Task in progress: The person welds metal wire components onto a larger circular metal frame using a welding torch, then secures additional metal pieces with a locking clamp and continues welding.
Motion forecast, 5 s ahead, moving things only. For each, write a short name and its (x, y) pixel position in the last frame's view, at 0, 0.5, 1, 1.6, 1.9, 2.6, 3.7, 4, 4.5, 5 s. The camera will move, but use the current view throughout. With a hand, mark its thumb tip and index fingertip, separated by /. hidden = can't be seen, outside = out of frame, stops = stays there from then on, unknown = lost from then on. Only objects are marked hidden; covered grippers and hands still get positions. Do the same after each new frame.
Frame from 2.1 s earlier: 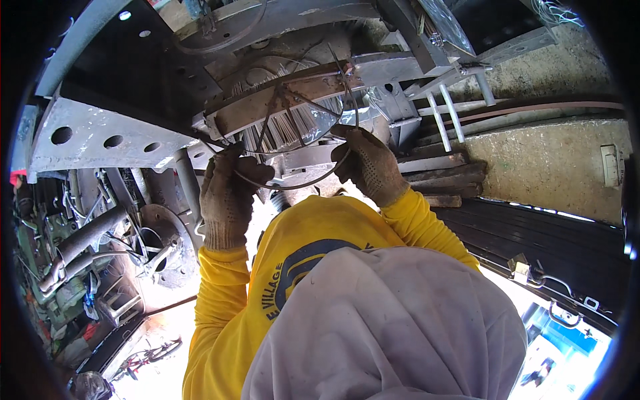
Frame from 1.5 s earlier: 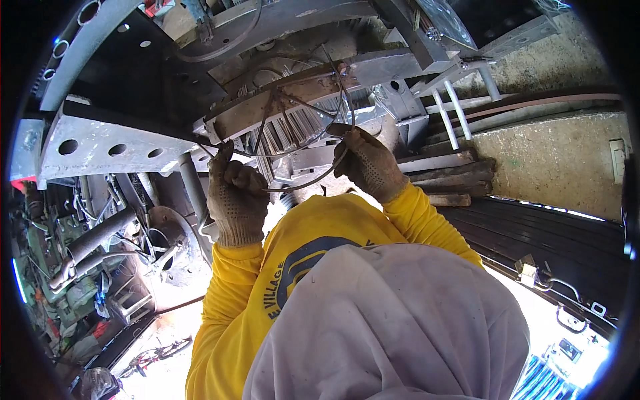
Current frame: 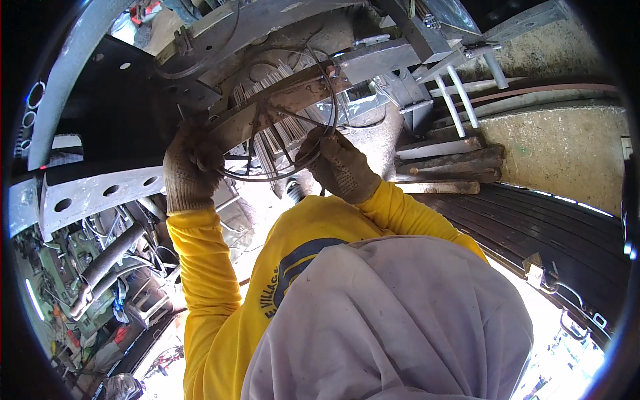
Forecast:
curved thin metal rod: (298, 169) (297, 172) (304, 189) (295, 188) (307, 189) (313, 259) (271, 319) (246, 346) (255, 376) outside
left hand: (190, 120)/(201, 119) (189, 125)/(204, 119) (187, 169)/(210, 147) (186, 178)/(198, 150) (190, 186)/(202, 160) (218, 307)/(206, 285) (222, 349)/(206, 334) (213, 380)/(205, 361) (228, 391)/(221, 384) outside
right hand: (330, 139)/(311, 136) (329, 131)/(312, 131) (344, 133)/(327, 135) (376, 104)/(326, 104) (394, 99)/(333, 96) (330, 159)/(294, 171) (247, 286)/(233, 277) (217, 317)/(209, 312) (190, 348)/(194, 350) (177, 391)/(186, 398)

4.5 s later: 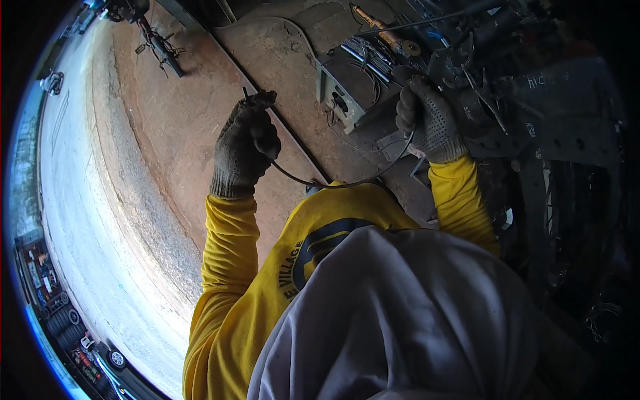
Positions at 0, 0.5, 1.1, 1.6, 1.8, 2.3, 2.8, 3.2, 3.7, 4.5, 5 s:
curved thin metal rod: (345, 185) (308, 170) (282, 108) (264, 6) outside outside outside outside outside outside outside
left hand: (251, 109)/(268, 95) (106, 158)/(135, 191) (179, 74)/(207, 58) (222, 6)/(230, 5) outside outside outside outside outside outside (445, 5)/(455, 18)
right hand: (420, 81)/(395, 77) (460, 40)/(415, 30) (360, 33)/(342, 29) outside outside outside outside outside outside outside outside

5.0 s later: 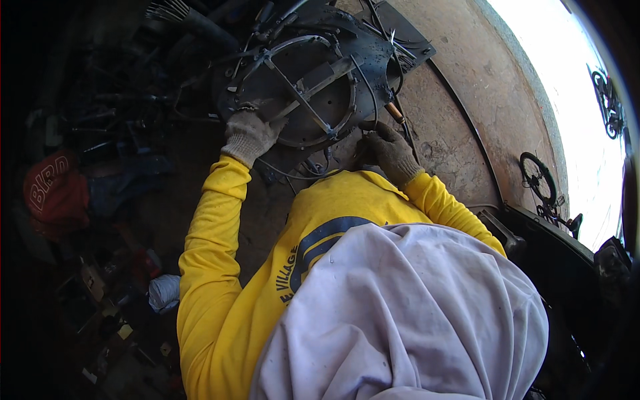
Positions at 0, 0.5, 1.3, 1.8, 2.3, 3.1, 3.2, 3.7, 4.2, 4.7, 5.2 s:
curved thin metal rod: (338, 170) (332, 172) (342, 175) (328, 173) (325, 154) (339, 141) (340, 141) (332, 139) (325, 139) stops
left hand: (279, 127)/(263, 113) (279, 123)/(274, 110) (282, 122)/(277, 105) (279, 118)/(269, 103) (286, 120)/(275, 100) (271, 160)/(259, 152) (264, 163)/(253, 158) (260, 147)/(264, 145) (259, 141)/(263, 135) (233, 130)/(240, 127) (227, 128)/(232, 126)
right hand: (368, 133)/(360, 128) (368, 137)/(358, 129) (370, 140)/(360, 132) (357, 131)/(347, 127) (354, 112)/(343, 108) (351, 98)/(354, 92) (354, 95)/(359, 89) (355, 85)/(355, 93) (350, 88)/(353, 96) (352, 86)/(360, 94) (366, 81)/(377, 83)

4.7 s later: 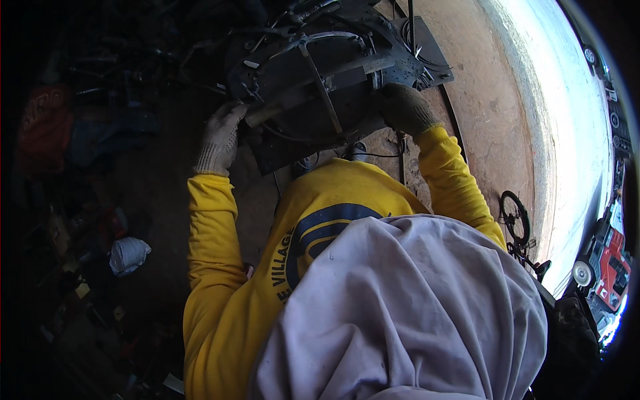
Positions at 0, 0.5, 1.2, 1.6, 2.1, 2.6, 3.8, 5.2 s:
left hand: (244, 103)/(250, 102) (237, 100)/(241, 99) (236, 105)/(239, 100) (243, 93)/(243, 96) (247, 94)/(246, 99) (243, 97)/(244, 103) (246, 98)/(251, 97) (268, 119)/(267, 112)
right hand: (375, 94)/(379, 103) (390, 92)/(399, 97) (377, 79)/(377, 76) (378, 80)/(379, 76) (377, 82)/(378, 80) (347, 126)/(383, 87) (372, 118)/(395, 93) (385, 93)/(385, 86)

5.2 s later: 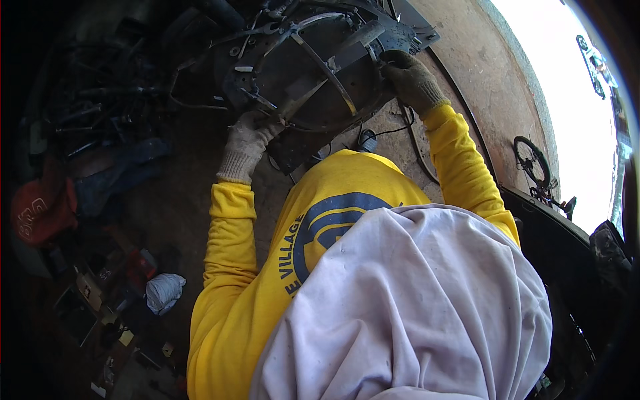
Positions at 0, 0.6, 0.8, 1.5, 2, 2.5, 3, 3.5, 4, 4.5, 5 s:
curved thin metal rod: (348, 121) (352, 121) (376, 142) (473, 186) (532, 157) (542, 53) outside hidden hidden hidden hidden
left hand: (277, 117)/(273, 112) (290, 127)/(274, 115) (285, 123)/(269, 109) (270, 120)/(256, 104) (520, 155)/(534, 141) (522, 45)/(521, 49) outside outside unknown
right hand: (384, 65)/(381, 58) (383, 61)/(381, 54) (404, 67)/(395, 56) (520, 146)/(516, 142) (555, 133)/(550, 122) (556, 88)/(548, 85) (543, 5)/outside unknown

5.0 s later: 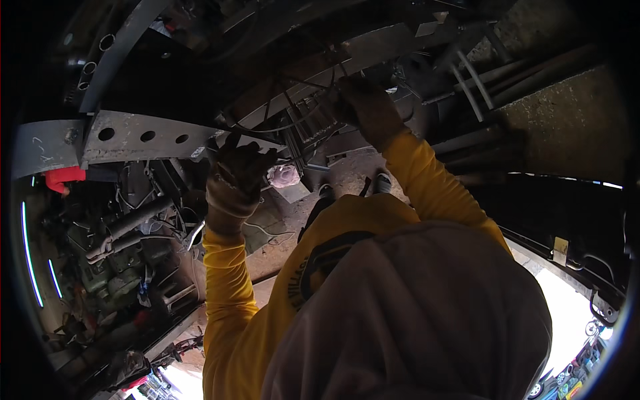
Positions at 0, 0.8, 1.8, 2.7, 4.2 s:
curved thin metal rod: (298, 122) (315, 130) (329, 112) (334, 101) (338, 75)
left hand: (258, 164)/(274, 152) (307, 140)/(299, 131) (313, 134)/(295, 139) (315, 131)/(298, 134) (310, 127)/(310, 115)
right hand: (338, 94)/(337, 95) (344, 84)/(333, 88) (344, 84)/(325, 88) (340, 84)/(322, 91) (334, 93)/(318, 102)

